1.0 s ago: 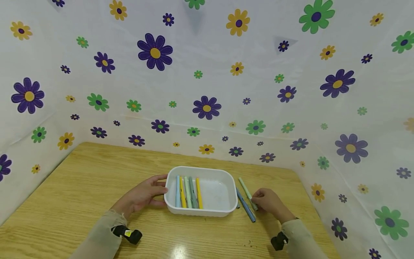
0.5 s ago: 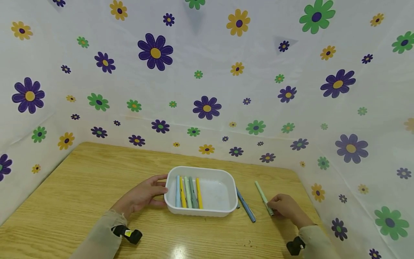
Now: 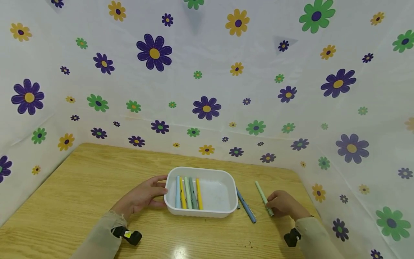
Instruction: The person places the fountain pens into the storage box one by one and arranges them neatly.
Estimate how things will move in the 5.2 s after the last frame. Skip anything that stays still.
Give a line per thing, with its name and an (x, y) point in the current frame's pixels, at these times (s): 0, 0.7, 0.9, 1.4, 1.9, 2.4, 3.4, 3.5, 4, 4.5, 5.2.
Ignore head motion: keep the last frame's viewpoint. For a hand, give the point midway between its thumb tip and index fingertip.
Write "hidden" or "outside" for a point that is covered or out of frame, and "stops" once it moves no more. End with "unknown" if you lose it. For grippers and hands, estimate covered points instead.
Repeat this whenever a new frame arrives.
light green fountain pen: (264, 198) (266, 198) (266, 198) (266, 198) (266, 198) (264, 184) (266, 176) (267, 176) (269, 175) (266, 176) (262, 176)
right hand: (267, 201) (266, 202) (267, 202) (267, 202) (267, 203) (263, 188) (265, 174) (264, 174) (266, 174) (264, 173) (261, 174)

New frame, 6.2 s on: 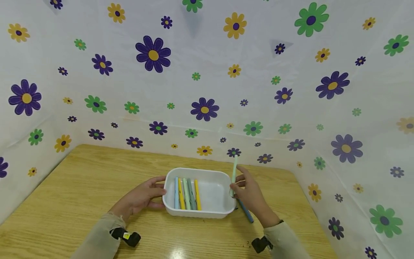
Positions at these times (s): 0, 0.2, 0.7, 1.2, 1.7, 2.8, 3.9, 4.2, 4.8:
light green fountain pen: (234, 176) (225, 179) (211, 187) (209, 191) (203, 193) stops
right hand: (234, 174) (225, 176) (211, 184) (208, 190) (205, 194) (204, 198) (249, 194) (242, 200) (249, 201)

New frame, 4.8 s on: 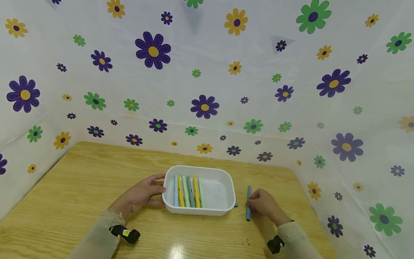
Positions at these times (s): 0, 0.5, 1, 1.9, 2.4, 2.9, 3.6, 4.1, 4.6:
blue fountain pen: (249, 203) (252, 203) (253, 201) (255, 201) (254, 200) (255, 199) (255, 196) (256, 184) (262, 181)
right hand: (249, 199) (251, 200) (254, 200) (255, 203) (255, 203) (255, 201) (254, 201) (255, 183) (260, 182)

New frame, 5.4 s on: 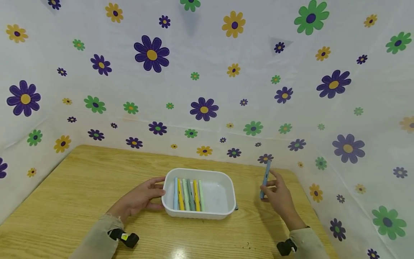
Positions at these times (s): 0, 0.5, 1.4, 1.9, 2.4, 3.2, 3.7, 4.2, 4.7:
blue fountain pen: (265, 179) (265, 179) (260, 178) (251, 181) (235, 185) (212, 194) (206, 196) stops
right hand: (264, 176) (264, 175) (259, 175) (251, 177) (234, 181) (211, 191) (209, 198) (210, 199) (230, 183)

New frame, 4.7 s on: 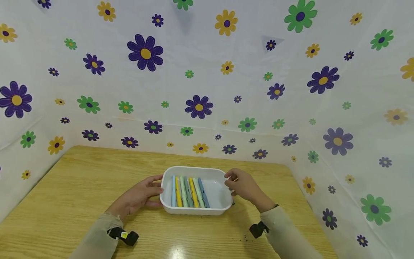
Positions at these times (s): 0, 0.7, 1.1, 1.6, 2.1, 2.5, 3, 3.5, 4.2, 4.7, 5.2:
gray-green fountain pen: hidden hidden hidden (238, 188) (246, 192) (249, 194) stops
right hand: (226, 179) (233, 192) (231, 194) (242, 196) (249, 200) (251, 203) (252, 196) stops

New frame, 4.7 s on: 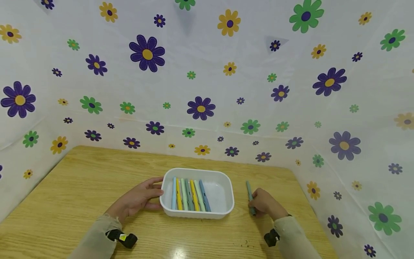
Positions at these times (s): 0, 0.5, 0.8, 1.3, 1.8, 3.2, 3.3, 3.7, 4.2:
gray-green fountain pen: (250, 198) (252, 196) (254, 188) (259, 181) (262, 180) (257, 179) (254, 180) (239, 181) (220, 187)
right hand: (250, 199) (251, 200) (252, 191) (258, 177) (261, 176) (257, 174) (254, 174) (238, 176) (219, 182)

